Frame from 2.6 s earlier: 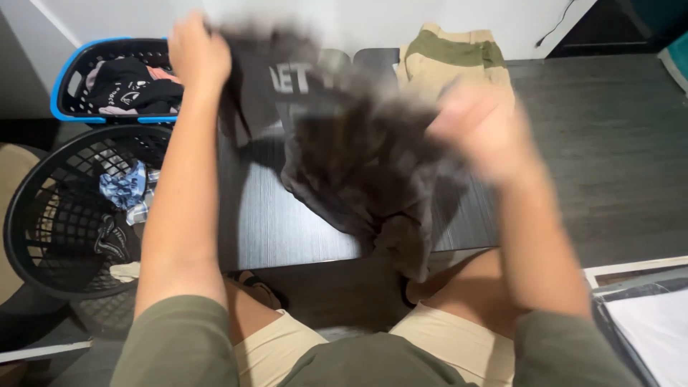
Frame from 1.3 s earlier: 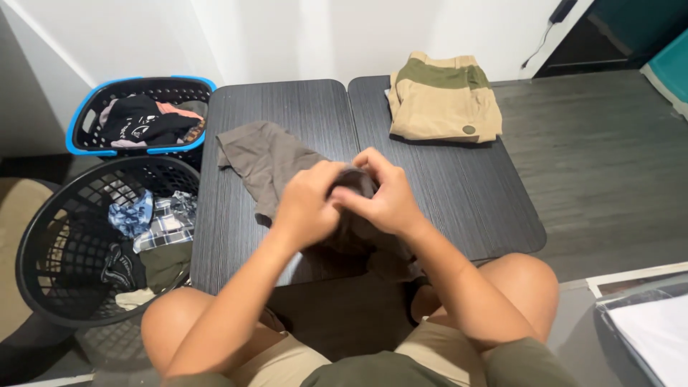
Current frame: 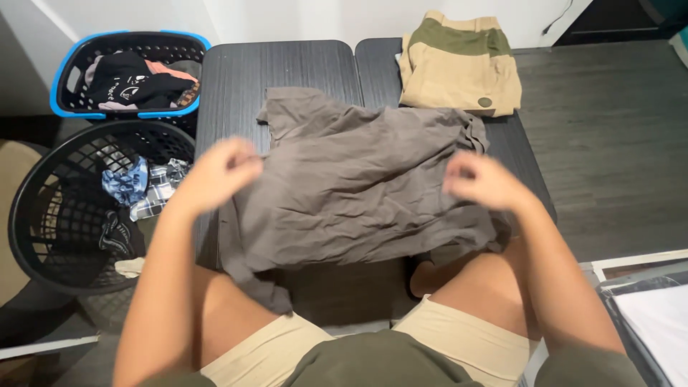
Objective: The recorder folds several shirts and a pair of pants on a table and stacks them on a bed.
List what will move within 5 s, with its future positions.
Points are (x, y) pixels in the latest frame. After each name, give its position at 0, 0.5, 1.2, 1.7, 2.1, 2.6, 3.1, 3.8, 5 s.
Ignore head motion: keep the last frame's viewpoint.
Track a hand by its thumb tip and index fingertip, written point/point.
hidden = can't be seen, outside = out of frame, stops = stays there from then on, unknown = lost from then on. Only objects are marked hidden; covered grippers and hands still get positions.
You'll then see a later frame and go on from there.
gray T-shirt: (355, 188) (361, 186) (359, 182) (373, 187) (385, 196) (384, 182) (375, 169) (381, 160) (350, 159)
left hand: (257, 170)/(252, 157) (273, 95)/(266, 80) (272, 136)/(237, 127) (268, 103)/(236, 80) (298, 93)/(288, 66) (287, 59)/(275, 51) (259, 51)/(243, 54) (259, 21)/(242, 6) (294, 255)/(293, 244)
right hand: (446, 189)/(451, 176) (430, 145)/(443, 131) (465, 140)/(485, 130) (519, 85)/(512, 89) (511, 82)/(502, 86) (493, 89)/(516, 102) (537, 87)/(541, 96) (516, 64)/(528, 54) (467, 240)/(469, 220)

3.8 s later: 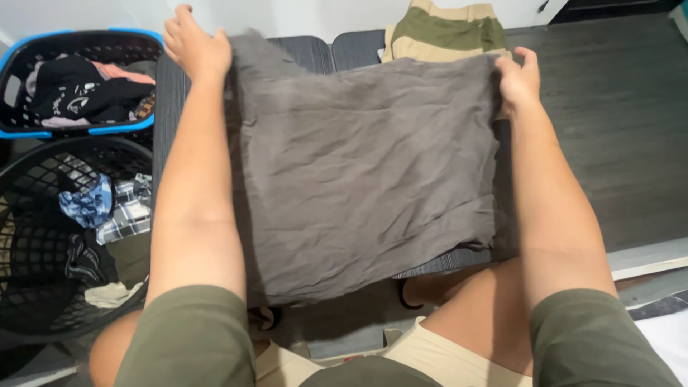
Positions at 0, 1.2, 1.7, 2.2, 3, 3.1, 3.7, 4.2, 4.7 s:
gray T-shirt: (360, 172) (323, 183) (322, 189) (330, 182) (326, 194) stops
left hand: (215, 28)/(192, 13) (269, 287)/(268, 277) (409, 276)/(402, 246) (294, 252)/(301, 239) (204, 322)/(218, 296) (188, 304)/(204, 284) (325, 321)/(314, 288) (432, 271)/(433, 263) (352, 264)/(356, 244)
right hand: (500, 61)/(512, 49) (453, 259)/(454, 238) (444, 262)/(437, 247) (484, 257)/(478, 245) (478, 253)/(469, 244) (478, 241)/(468, 233) (467, 248)/(466, 237) (454, 288)/(472, 286) (472, 251)/(486, 259)

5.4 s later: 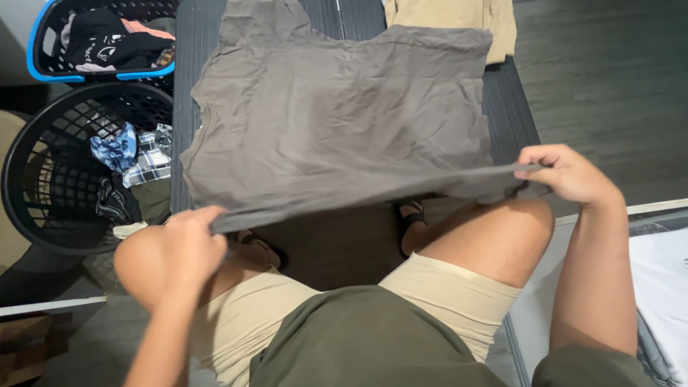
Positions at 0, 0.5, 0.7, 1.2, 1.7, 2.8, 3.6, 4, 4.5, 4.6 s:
gray T-shirt: (339, 124) (337, 133) (334, 130) (331, 119) (329, 117) (329, 115) (319, 119) (314, 139) (321, 141) (319, 142)
left hand: (217, 232)/(226, 210) (171, 234)/(188, 225) (185, 160)/(187, 148) (193, 157)/(187, 146) (186, 113)/(164, 102) (195, 130)/(191, 141) (133, 211)/(137, 188) (162, 254)/(151, 247) (78, 254)/(96, 233) (76, 256)/(89, 233)
right hand: (521, 181)/(519, 182) (508, 176)/(506, 180) (485, 138)/(483, 142) (475, 138)/(483, 138) (485, 121)/(498, 123) (477, 111)/(482, 100) (534, 172)/(536, 156) (510, 218)/(507, 211) (513, 208)/(526, 205) (512, 199)/(525, 199)

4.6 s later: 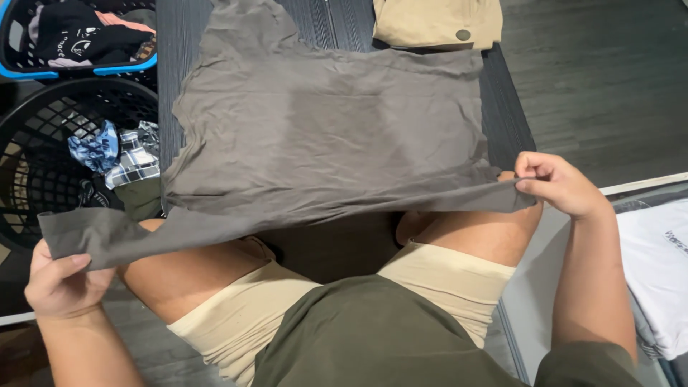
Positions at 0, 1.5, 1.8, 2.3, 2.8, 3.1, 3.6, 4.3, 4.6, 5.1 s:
gray T-shirt: (328, 134) (335, 124) (338, 130) (338, 120) (334, 107) (336, 110) (334, 114) (333, 109) (331, 109) (337, 112)
left hand: (81, 258)/(94, 235) (186, 89)/(185, 112) (189, 93)/(186, 88) (196, 91)/(181, 84) (212, 149)/(180, 147) (203, 160)/(192, 171) (207, 174)/(196, 187) (212, 177)/(190, 176) (205, 189)/(186, 176) (205, 189)/(186, 181)
right hand: (517, 187)/(529, 186) (488, 102)/(497, 102) (474, 84)/(484, 91) (489, 56)/(495, 62) (474, 117)/(489, 103) (483, 106)/(487, 107) (475, 97)/(482, 94) (480, 108)/(494, 116) (496, 130)/(496, 116) (496, 146)/(492, 129)

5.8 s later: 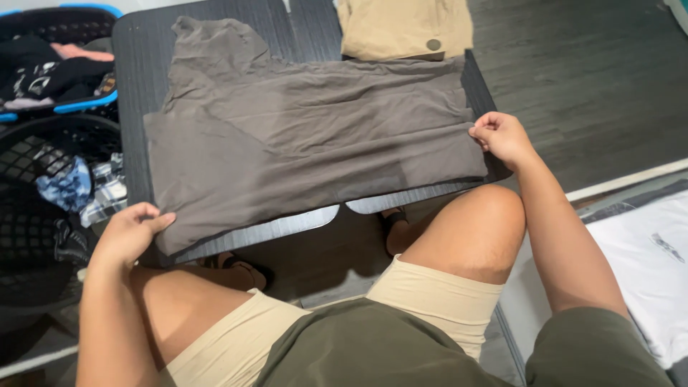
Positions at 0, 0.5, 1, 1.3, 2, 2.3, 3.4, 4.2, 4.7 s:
gray T-shirt: (310, 138) (310, 139) (310, 139) (309, 141) (285, 133) (277, 133) (280, 141) (298, 141) (303, 143)
left hand: (173, 218)/(161, 223) (249, 202)/(228, 169) (237, 202)/(206, 168) (219, 202)/(182, 174) (167, 147)/(156, 135) (162, 184)/(157, 168) (160, 211)/(157, 194) (171, 160)/(157, 157) (185, 198)/(166, 204)
right hand: (470, 130)/(475, 130) (364, 172)/(368, 168) (213, 123)/(230, 123) (198, 109)/(202, 100) (209, 145)/(206, 140) (228, 154)/(223, 146) (230, 195)/(225, 185) (215, 153)/(221, 144) (221, 152)/(233, 138)

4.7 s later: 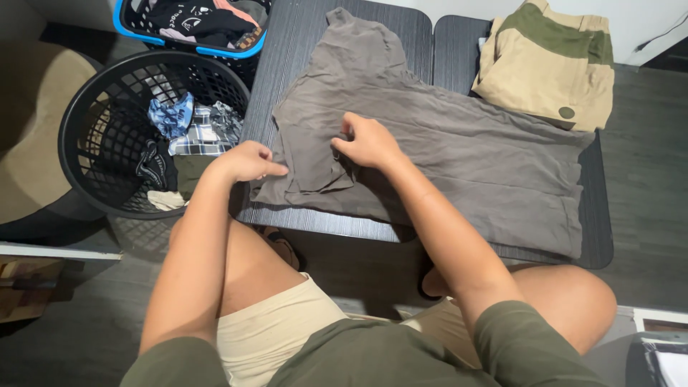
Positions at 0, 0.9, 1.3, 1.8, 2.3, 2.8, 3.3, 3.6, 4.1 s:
gray T-shirt: (417, 159) (419, 153) (409, 145) (421, 151) (418, 147) (413, 156) (409, 162) (403, 168) (404, 169)
left hand: (284, 173)/(264, 173) (331, 191)/(327, 148) (300, 57)/(281, 41) (322, 45)/(294, 30) (360, 232)/(358, 205) (301, 213)/(302, 202) (302, 106)/(292, 101) (304, 62)/(268, 45) (319, 52)/(297, 37)
right hand: (335, 143)/(348, 133) (368, 206)/(359, 186) (559, 126)/(584, 119) (583, 131)/(607, 132) (457, 235)/(468, 218) (474, 235)/(482, 227) (556, 156)/(575, 148) (565, 132)/(569, 139) (577, 115)/(586, 121)

